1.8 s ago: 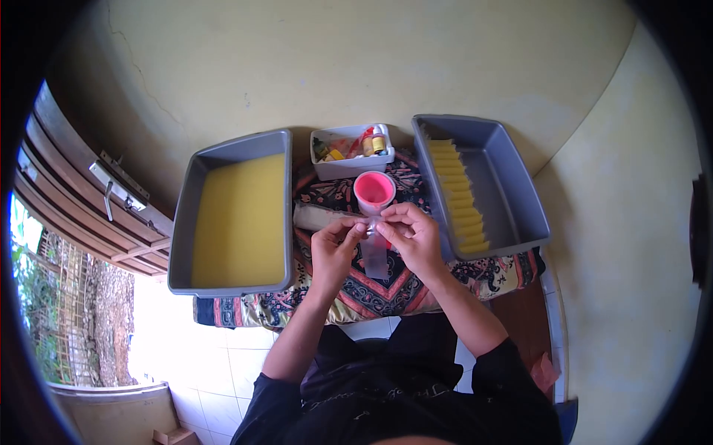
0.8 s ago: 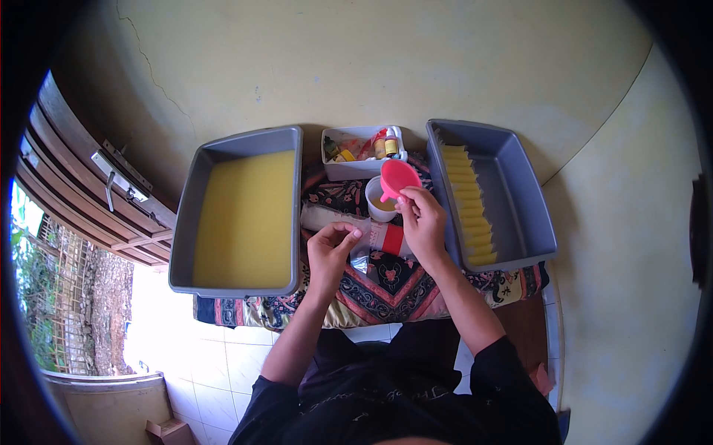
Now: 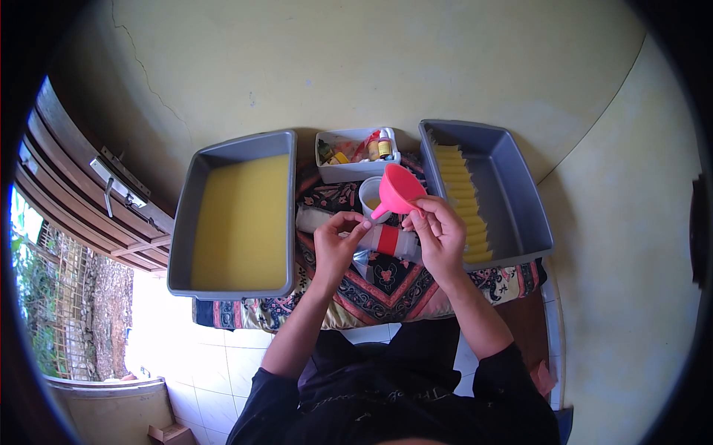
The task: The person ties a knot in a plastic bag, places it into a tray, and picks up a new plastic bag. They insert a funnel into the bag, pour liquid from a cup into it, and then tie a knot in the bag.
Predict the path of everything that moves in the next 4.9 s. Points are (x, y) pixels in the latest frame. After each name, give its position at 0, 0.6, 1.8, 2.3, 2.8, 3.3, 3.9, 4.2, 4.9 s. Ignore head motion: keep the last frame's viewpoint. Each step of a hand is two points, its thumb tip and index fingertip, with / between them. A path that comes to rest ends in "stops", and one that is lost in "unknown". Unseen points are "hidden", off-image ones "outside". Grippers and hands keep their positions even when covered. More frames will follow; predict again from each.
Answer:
clear narrow plastic bag: (362, 254) (363, 254) (357, 261) (347, 266) (347, 271) (360, 269) (370, 256) (370, 257) (365, 260)
pink plastic funnel: (399, 190) (392, 196) (357, 209) (343, 218) (344, 225) (361, 223) (375, 206) (375, 205) (366, 209)
translucent white plastic cup: (374, 198) (374, 198) (374, 198) (378, 199) (378, 194) (381, 171) (388, 149) (388, 145) (385, 153)
left hand: (368, 220)/(364, 217) (367, 220)/(365, 217) (361, 232)/(361, 222) (347, 241)/(348, 233) (349, 247)/(348, 234) (363, 247)/(362, 236) (378, 232)/(377, 219) (378, 231)/(377, 218) (372, 234)/(371, 218)
right hand: (414, 211)/(411, 202) (405, 217)/(404, 209) (386, 226)/(384, 215) (391, 198)/(395, 211) (392, 197)/(392, 207) (402, 183)/(410, 200) (413, 177)/(419, 192) (411, 181)/(420, 192) (407, 195)/(420, 201)

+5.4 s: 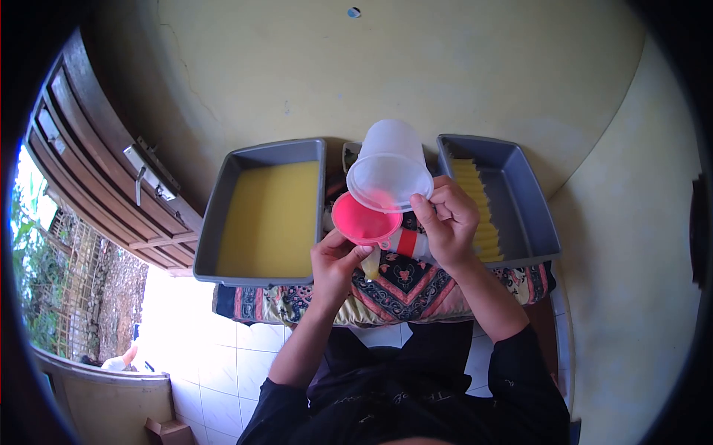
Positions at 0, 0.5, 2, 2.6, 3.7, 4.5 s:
clear narrow plastic bag: (371, 263) (289, 291) (257, 277) (261, 272) (266, 274) (280, 276)
pink plastic funnel: (365, 220) (263, 243) (235, 227) (239, 224) (244, 227) (260, 230)
translucent white plastic cup: (390, 168) (308, 185) (284, 228) (288, 225) (284, 208) (281, 193)
left hand: (371, 243)/(369, 228) (275, 267)/(270, 255) (246, 246)/(245, 238) (251, 243)/(250, 235) (257, 248)/(255, 239) (273, 251)/(271, 241)
right hand: (412, 196)/(424, 206) (332, 203)/(346, 212) (292, 226)/(292, 226) (298, 217)/(297, 213) (299, 193)/(304, 202) (299, 184)/(305, 193)

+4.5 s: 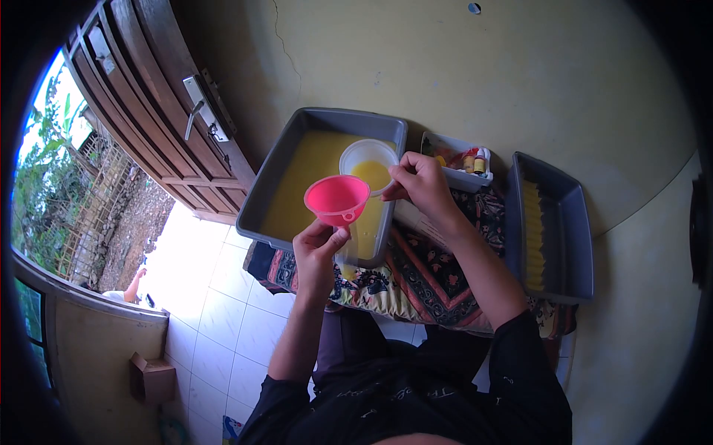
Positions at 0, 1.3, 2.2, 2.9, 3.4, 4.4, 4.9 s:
clear narrow plastic bag: (348, 255) (400, 259) (439, 255) (446, 253) (438, 238) (458, 247) (462, 249)
pink plastic funnel: (338, 200) (408, 211) (449, 205) (456, 198) (440, 183) (481, 205) (502, 198)
translucent white plastic cup: (369, 167) (412, 153) (475, 156) (495, 155) (481, 188) (486, 203) (489, 212)
left hand: (348, 227)/(346, 214) (411, 237)/(406, 219) (449, 232)/(448, 216) (455, 226)/(454, 212) (441, 209)/(443, 201) (469, 226)/(471, 214) (465, 224)/(465, 220)
right hand: (391, 163)/(395, 174) (445, 160)/(456, 176) (503, 168)/(505, 183) (520, 163)/(516, 178) (500, 193)/(495, 203) (491, 233)/(507, 210) (498, 209)/(503, 204)

